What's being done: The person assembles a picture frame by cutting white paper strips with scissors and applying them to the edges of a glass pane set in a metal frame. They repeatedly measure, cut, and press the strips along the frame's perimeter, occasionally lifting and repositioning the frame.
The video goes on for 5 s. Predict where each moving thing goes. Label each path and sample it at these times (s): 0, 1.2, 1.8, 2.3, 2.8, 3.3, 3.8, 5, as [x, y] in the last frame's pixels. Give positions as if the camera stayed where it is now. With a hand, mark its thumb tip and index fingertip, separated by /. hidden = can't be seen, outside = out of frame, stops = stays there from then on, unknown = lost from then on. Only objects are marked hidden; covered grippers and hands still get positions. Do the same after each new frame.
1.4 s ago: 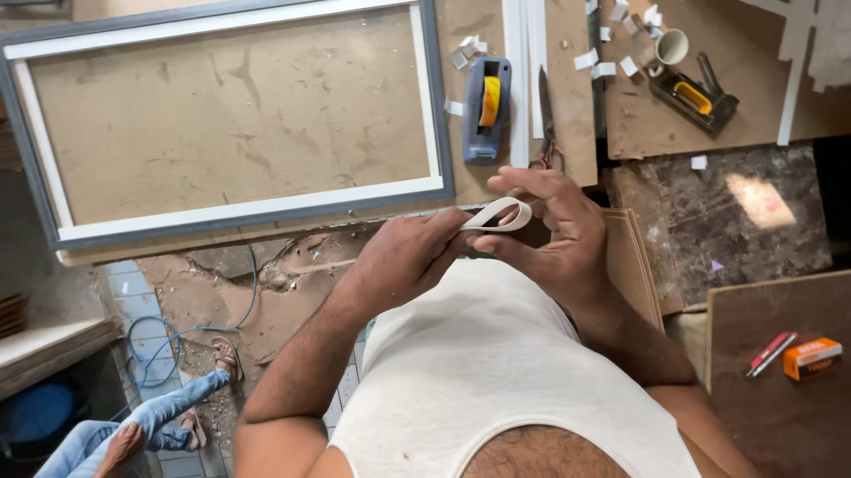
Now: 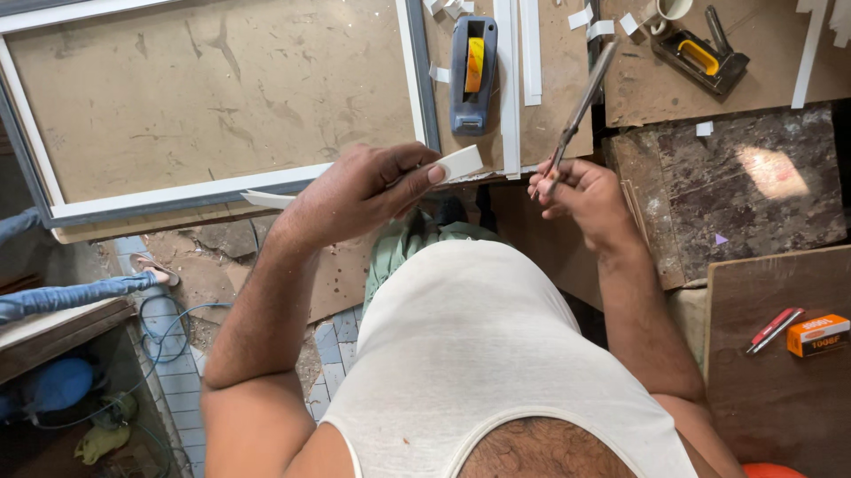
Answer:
scissors: [572, 126] [543, 210] [514, 128] [529, 104] [498, 84] stops
white paper strip: [432, 171] [524, 146] [438, 55] [303, 77] [382, 39] [409, 58] [417, 61] [418, 73]
white paper strip: [432, 171] hidden hidden [217, 13] outside [281, 23] stops
left hand: [440, 173]/[438, 172] [538, 153]/[524, 150] [425, 47]/[435, 66] [292, 69]/[312, 54] [377, 78]/[379, 55] [343, 105]/[315, 59] [412, 126]/[415, 91] [409, 124]/[415, 90]
right hand: [545, 184]/[543, 175] [492, 271]/[531, 260] [487, 172]/[518, 199] [523, 133]/[535, 133] [394, 121]/[397, 115] [413, 149]/[420, 122] [424, 159]/[432, 136] [490, 111]/[484, 121]

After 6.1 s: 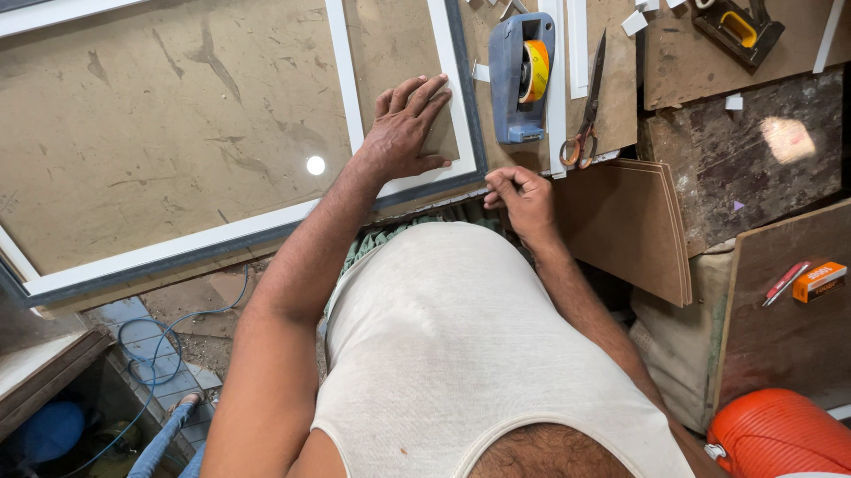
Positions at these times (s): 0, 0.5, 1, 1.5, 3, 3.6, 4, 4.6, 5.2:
white paper strip: [449, 64] [452, 65] [459, 60] [462, 58] [458, 22] stops
left hand: [446, 172]/[446, 95] [449, 174]/[449, 94] [455, 168]/[457, 88] [456, 168]/[460, 86] [453, 148]/[458, 79] [507, 102]/[504, 95] outside outside outside
right hand: [492, 177]/[487, 177] [473, 166]/[486, 158] [467, 164]/[488, 153] [490, 158]/[521, 155] [529, 134]/[535, 147] [496, 129]/[529, 83] outside outside outside

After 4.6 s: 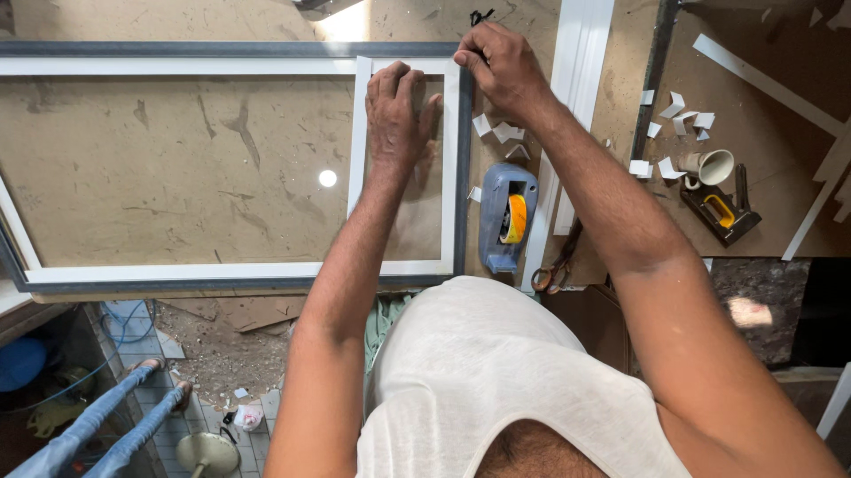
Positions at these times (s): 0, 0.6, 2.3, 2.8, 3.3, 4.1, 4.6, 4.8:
white paper strip: [358, 159] [358, 159] [358, 159] [307, 201] [288, 211] outside outside outside
left hand: [446, 86]/[422, 54] [454, 81]/[450, 36] unknown
right hand: [443, 40]/[452, 47] [414, 34]/[430, 30] [500, 271]/[503, 268] [467, 307]/[470, 313] [424, 385]/[429, 383] [90, 316]/[114, 275] [15, 232]/[30, 200] [9, 235]/[22, 200]

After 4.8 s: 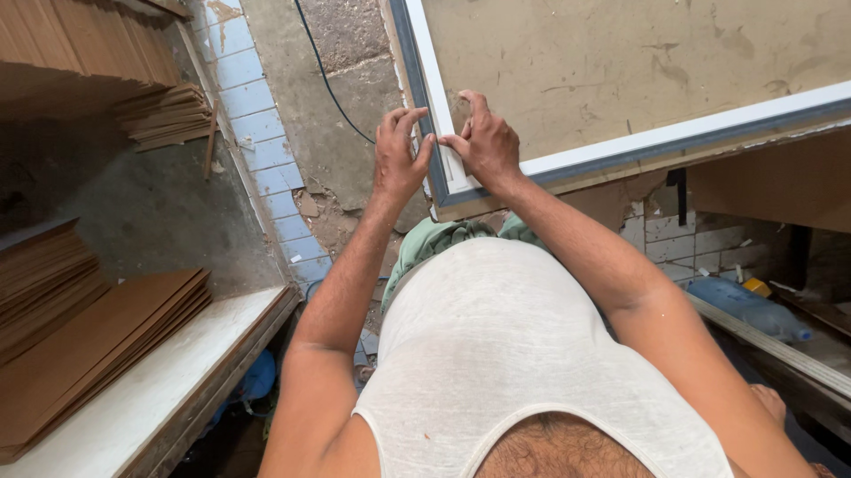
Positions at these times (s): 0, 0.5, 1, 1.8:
white paper strip: [433, 82] [431, 101] [436, 107] [473, 92]
left hand: [431, 137]/[423, 110] [435, 144]/[442, 117] [451, 178]/[447, 130] [449, 180]/[443, 131]
right hand: [438, 138]/[463, 90] [445, 132]/[471, 94] [485, 192]/[482, 190] [450, 187]/[468, 178]

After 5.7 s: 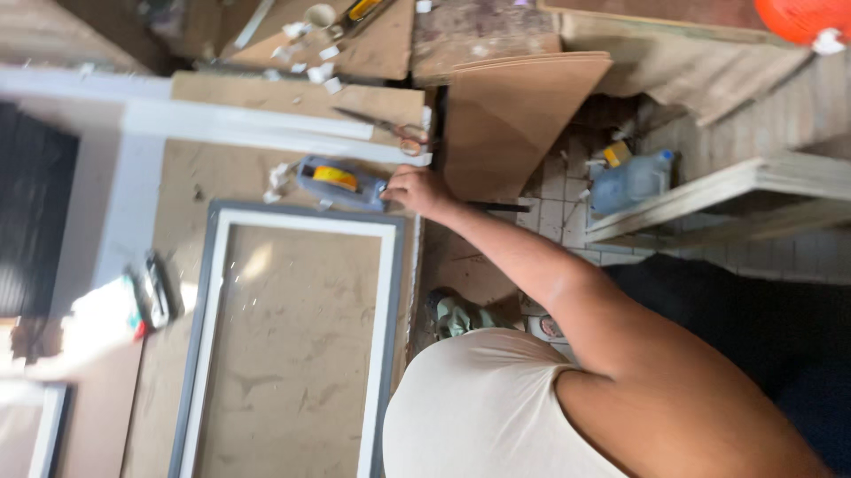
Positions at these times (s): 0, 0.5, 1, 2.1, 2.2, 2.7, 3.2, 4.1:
right hand: [381, 196]/[387, 192] [305, 374]/[317, 360] outside outside outside outside outside outside

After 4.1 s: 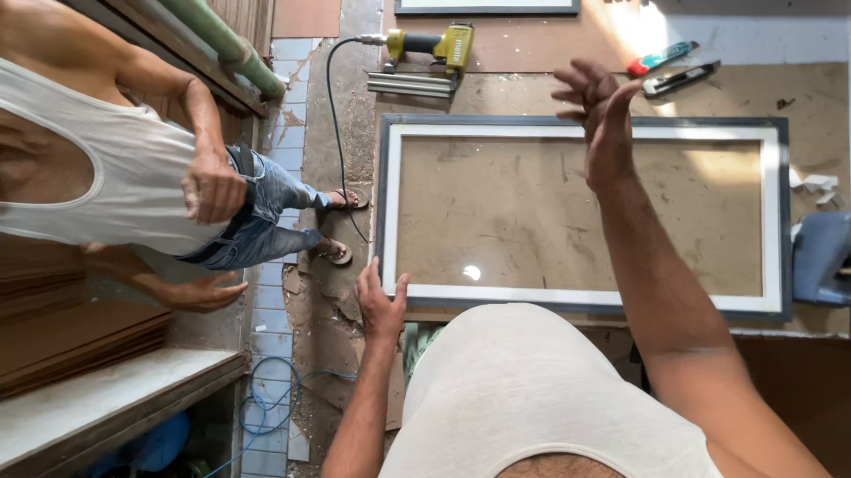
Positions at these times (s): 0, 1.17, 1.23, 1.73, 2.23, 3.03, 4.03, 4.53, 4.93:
grey frame with glass pane: [581, 216] [576, 216] [580, 214] [578, 224] [639, 254] stops
left hand: [405, 275]/[373, 255] [414, 311]/[400, 291] [413, 310]/[398, 288] [415, 320]/[383, 296] [509, 386]/[500, 353] outside outside outside outside
right hand: [630, 93]/[577, 63] [773, 328]/[797, 317] [771, 328]/[796, 316] [626, 475]/[660, 467] outside outside outside outside outside

